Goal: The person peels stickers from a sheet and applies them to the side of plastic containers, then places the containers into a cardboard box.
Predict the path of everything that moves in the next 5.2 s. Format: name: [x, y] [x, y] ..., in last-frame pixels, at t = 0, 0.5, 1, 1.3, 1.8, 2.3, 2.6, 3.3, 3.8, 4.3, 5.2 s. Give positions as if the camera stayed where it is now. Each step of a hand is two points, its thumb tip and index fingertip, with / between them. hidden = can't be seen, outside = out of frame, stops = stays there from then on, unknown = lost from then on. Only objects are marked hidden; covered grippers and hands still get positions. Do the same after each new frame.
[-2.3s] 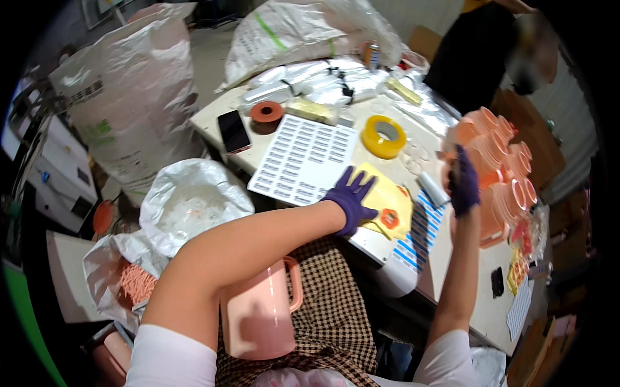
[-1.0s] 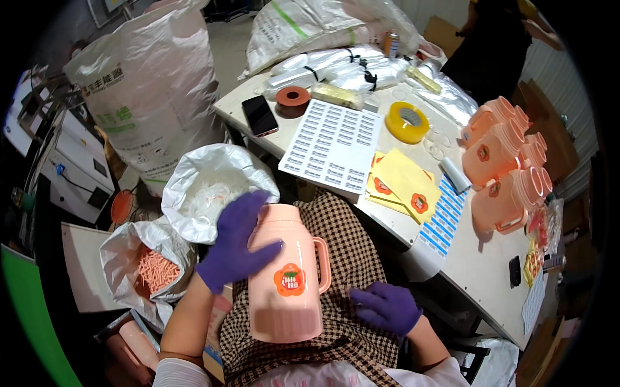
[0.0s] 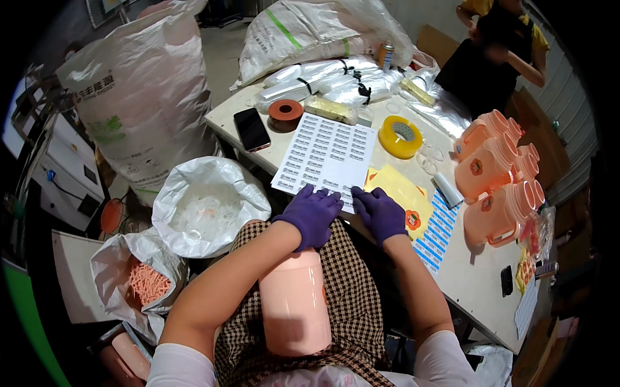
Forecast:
pink plastic thermos jug: [294, 295] [296, 294] [296, 294] [292, 293] [365, 321] [515, 264] [520, 242] stops
small wrapped knife: [348, 293] [333, 284] [329, 283] [379, 255] [441, 213] stops
small black-lettered brand label: hidden [298, 280] [296, 281] [294, 282] [456, 291] [523, 280] hidden hidden hidden hidden hidden
left hand: [325, 224]/[338, 202] [284, 232]/[286, 208] [295, 273]/[287, 221] [287, 284]/[271, 221] [362, 333]/[386, 263] [305, 266]/[309, 252] [307, 274]/[311, 266] [305, 271]/[309, 265] [307, 273]/[312, 268] [310, 277]/[315, 268] [210, 362]/[211, 360]
right hand: [359, 201]/[358, 192] [325, 295]/[307, 283] [321, 294]/[303, 281] [360, 273]/[347, 248] [375, 317]/[369, 291] [500, 279]/[505, 286] [508, 249]/[516, 255] [450, 230]/[470, 237] [446, 234]/[471, 237] [446, 234]/[467, 238] [475, 249]/[481, 248]

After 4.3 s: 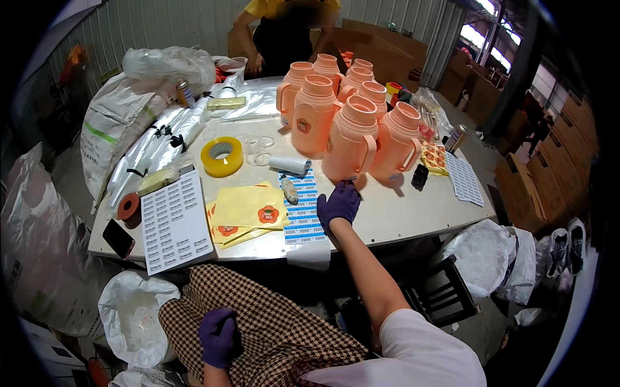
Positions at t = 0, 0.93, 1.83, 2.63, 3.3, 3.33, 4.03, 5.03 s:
pink plastic thermos jug: hidden hidden hidden outside [183, 382] [185, 382] [172, 370] [187, 383]
left hand: [233, 321]/[230, 312] outside outside outside [202, 381]/[167, 380] [206, 379]/[172, 378] [183, 370]/[158, 366] [206, 384]/[166, 381]
right hand: [324, 195]/[346, 182] [366, 182]/[371, 176] [328, 190]/[328, 183] outside/[179, 383] outside outside outside/[182, 375] [282, 148]/[283, 146]

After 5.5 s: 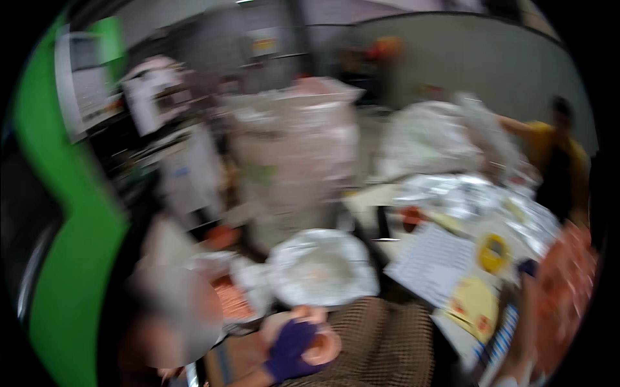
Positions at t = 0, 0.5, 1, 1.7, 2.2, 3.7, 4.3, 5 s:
pink plastic thermos jug: [302, 337] [306, 334] [308, 334] [295, 333] [300, 334] [359, 341] [361, 344] [367, 355]
translucent plastic ring: hidden [339, 335] [342, 333] [346, 331] [296, 337] hidden hidden hidden
left hand: [329, 351]/[323, 327] [313, 339]/[307, 316] [309, 344]/[297, 311] [301, 346]/[290, 312] [308, 357]/[294, 311] [333, 374]/[353, 377] [341, 380]/outside [341, 313]/[359, 299]
right hand: [504, 258]/[505, 255] [344, 329]/[339, 316] [314, 368]/[304, 354] [340, 344]/[347, 340] [297, 349]/[294, 341] [470, 351]/[476, 348] [390, 311]/[394, 312] [484, 315]/[496, 306]

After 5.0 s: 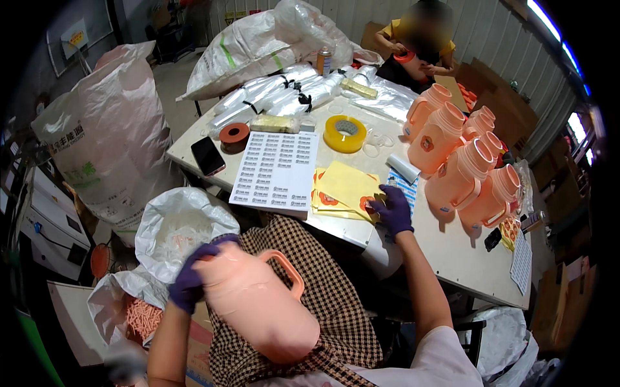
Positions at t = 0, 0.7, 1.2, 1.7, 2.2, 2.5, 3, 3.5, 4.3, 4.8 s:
pink plastic thermos jug: [260, 303] [269, 301] [269, 301] [269, 301] [261, 294] [260, 293] [264, 299] [267, 299] [269, 298] [272, 297]
orange flower sticker: [368, 204] [363, 200] [333, 237] [277, 298] [262, 296] [256, 297] [287, 290] [294, 293] hidden hidden
small wrapped knife: [390, 192] [390, 192] [390, 192] [390, 192] [390, 192] [390, 192] [390, 192] [391, 185] [348, 232] [296, 283]
left hand: [207, 274]/[219, 249] [342, 198]/[362, 175] [345, 193]/[357, 176] [265, 184]/[274, 130] [217, 262]/[206, 225] [228, 236]/[232, 221] [244, 232]/[237, 242] [254, 232]/[252, 223] [279, 211]/[282, 203] [237, 269]/[233, 244]
right hand: [371, 201]/[381, 188] [363, 199]/[370, 193] [370, 200]/[374, 199] [280, 283]/[270, 248] [274, 291]/[266, 253] [270, 312]/[256, 282] [429, 243]/[432, 234] [394, 194]/[394, 183] [293, 174]/[294, 170] [294, 298]/[276, 282]

